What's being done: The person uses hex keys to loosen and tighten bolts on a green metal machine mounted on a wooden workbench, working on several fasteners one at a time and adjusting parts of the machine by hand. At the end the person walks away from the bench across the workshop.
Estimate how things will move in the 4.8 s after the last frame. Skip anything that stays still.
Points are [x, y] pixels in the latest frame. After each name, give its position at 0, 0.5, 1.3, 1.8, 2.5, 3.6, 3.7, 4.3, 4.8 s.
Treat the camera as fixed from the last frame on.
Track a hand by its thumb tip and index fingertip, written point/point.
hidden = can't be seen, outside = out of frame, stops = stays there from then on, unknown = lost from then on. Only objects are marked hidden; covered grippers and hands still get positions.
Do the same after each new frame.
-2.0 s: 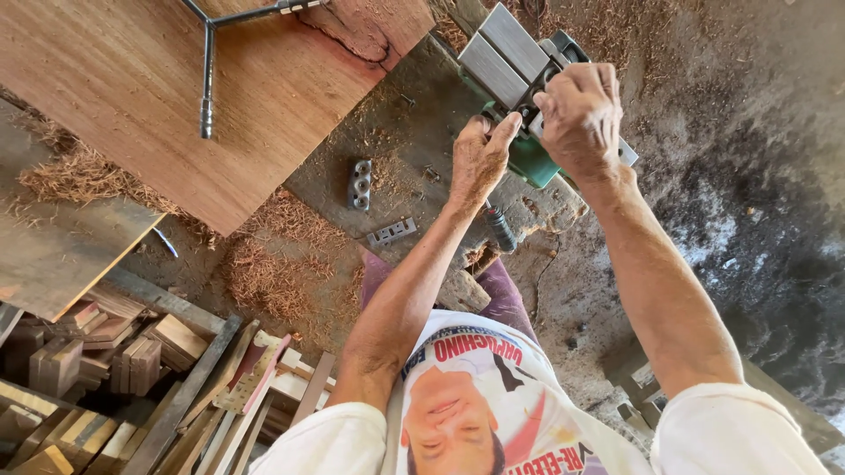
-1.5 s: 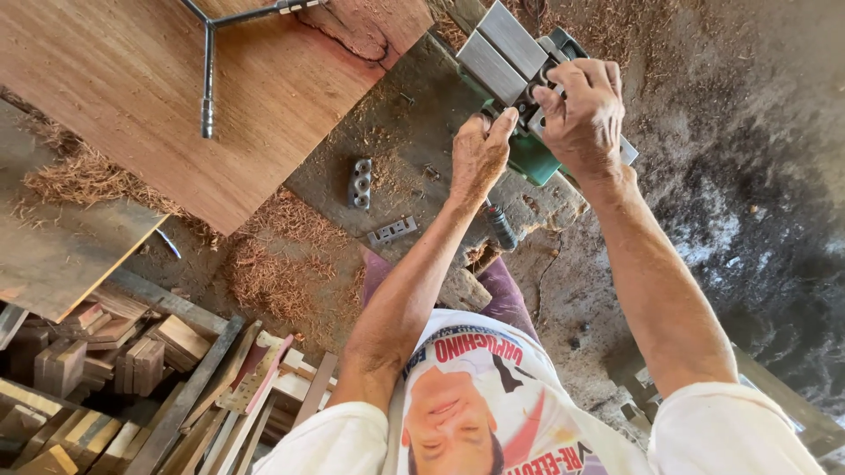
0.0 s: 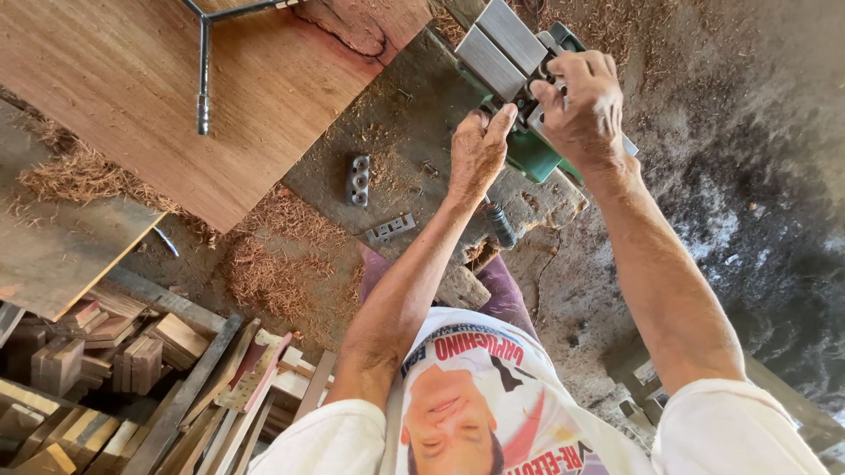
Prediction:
small dark bolt: hidden [532, 88] hidden hidden [540, 89] [545, 93] [551, 88] hidden hidden
left hand: [511, 106]/[494, 138] [513, 107]/[494, 137] [514, 106]/[501, 132] [513, 108]/[499, 133] [514, 109]/[500, 136] [515, 111]/[501, 130] [515, 112]/[501, 133] [331, 152]/[342, 152] [372, 149]/[375, 154]
right hand: [546, 82]/[546, 82] [543, 85]/[544, 87] [538, 86]/[544, 76] [543, 88]/[540, 85] [544, 91]/[543, 82] [547, 90]/[551, 88] [552, 93]/[555, 90] [393, 124]/[391, 119] [401, 139]/[398, 129]

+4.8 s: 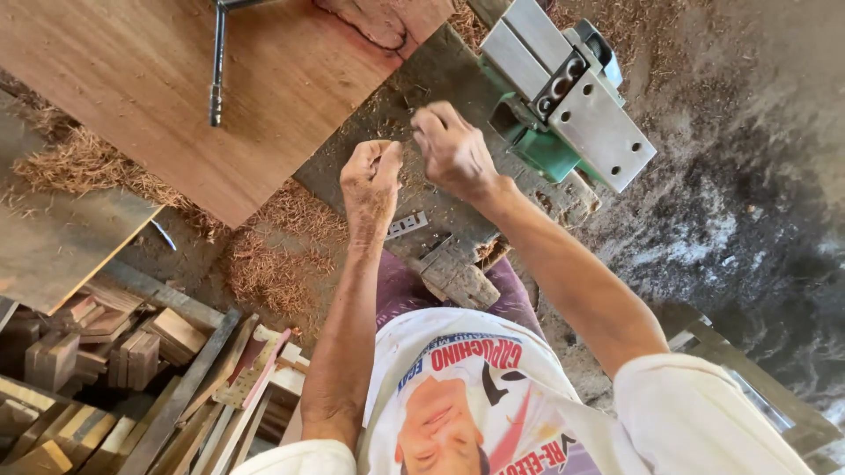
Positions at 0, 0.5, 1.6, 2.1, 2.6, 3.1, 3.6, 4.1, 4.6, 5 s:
left hand: [393, 145]/[396, 151] [508, 109]/[476, 88] [530, 105]/[506, 99] [530, 106]/[509, 107] [451, 121]/[442, 120] [326, 100]/[272, 75] stops
right hand: [424, 135]/[422, 125] [546, 108]/[556, 110] [551, 102]/[560, 104] [547, 101]/[560, 107] [543, 109]/[550, 111] [543, 106]/[557, 115] [544, 109]/[563, 118] [549, 107]/[558, 111] [551, 109]/[562, 115] [556, 110]/[561, 111]

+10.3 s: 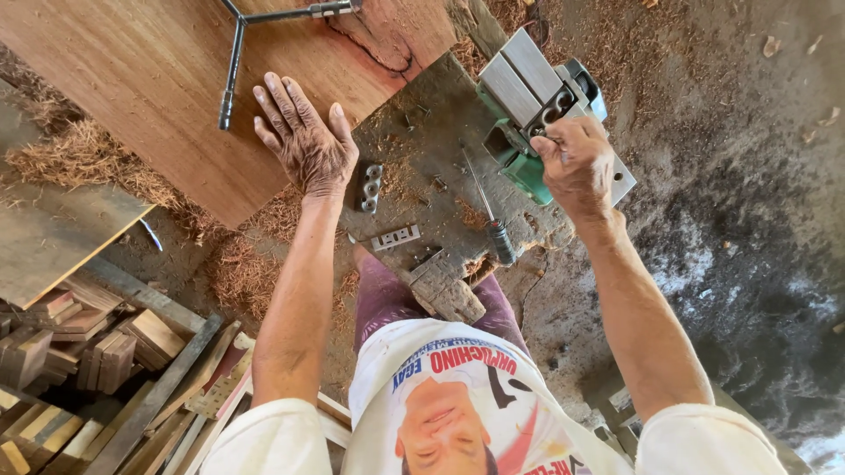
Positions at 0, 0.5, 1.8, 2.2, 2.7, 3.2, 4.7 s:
three-hole clamp plate with planer blade: [551, 113] [551, 113] [551, 113] [551, 113] [551, 113] [550, 118] [541, 136]
small dark bolt: [539, 132] [538, 130] [398, 125] hidden hidden hidden hidden
left hand: [334, 103]/[284, 75] [333, 104]/[283, 75] [330, 102]/[280, 77] [331, 102]/[282, 74] [526, 168]/[514, 139] [544, 168]/[524, 137] [547, 187]/[537, 181]
right hand: [539, 138]/[550, 131] [539, 135]/[545, 128] [401, 138]/[397, 131] [478, 142]/[478, 145] [564, 117]/[570, 97] [558, 113]/[564, 106] [560, 129]/[546, 122]

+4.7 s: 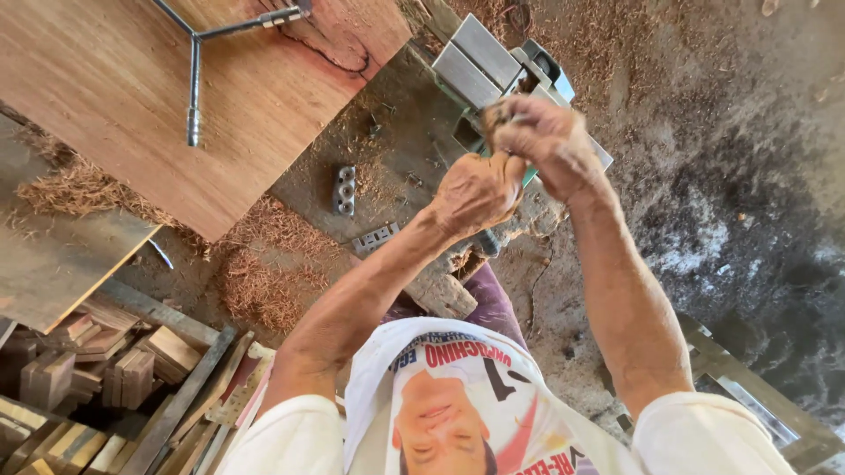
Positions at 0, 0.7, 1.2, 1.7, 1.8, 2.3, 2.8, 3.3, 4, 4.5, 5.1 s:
three-hole metal clamp plate: [346, 190] [346, 190] [346, 190] [346, 190] [346, 190] [346, 190] [346, 190] [346, 190] [346, 190] [354, 188] [375, 221]
three-hole clamp plate with planer blade: [499, 124] [453, 195] [525, 249] [594, 237] [565, 233] [563, 242] [541, 249] [587, 239] [482, 281] [531, 296] [518, 287]
left hand: [515, 176]/[504, 170] [445, 187]/[449, 169] [519, 222]/[511, 225] [491, 251]/[493, 260] [499, 255]/[501, 261] [554, 273]/[561, 252] [531, 258]/[533, 264] [523, 295]/[522, 295] [474, 278]/[480, 251] [358, 200]/[338, 191] [367, 233]/[367, 218]
right hand: [515, 115]/[503, 109] [464, 173]/[464, 170] [539, 270]/[542, 260] [579, 240]/[577, 248] [574, 239]/[571, 248] [566, 255]/[575, 273] [545, 286]/[555, 273] [589, 232]/[589, 246] [494, 296]/[501, 291] [541, 309]/[544, 316] [525, 297]/[529, 302]

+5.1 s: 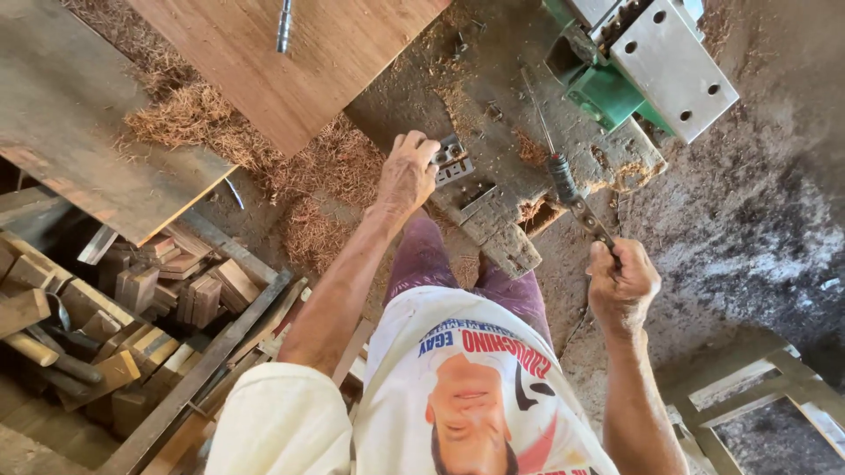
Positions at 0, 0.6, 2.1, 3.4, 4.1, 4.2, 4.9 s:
three-hole clamp plate with planer blade: [594, 227] [410, 74] stops
planer cutter drum: [618, 22] [618, 22] [619, 18] [625, 13] [628, 11] [629, 8] [616, 9]
left hand: [432, 166]/[434, 150] [396, 121]/[388, 99] [590, 76]/[578, 34] [606, 72]/[586, 38] [593, 60]/[594, 40] [589, 60]/[587, 40] [559, 70]/[553, 47]
right hand: [600, 242]/[604, 248] [424, 62]/[440, 71] [636, 5]/[646, 6] outside outside [658, 1]/outside [622, 23]/outside

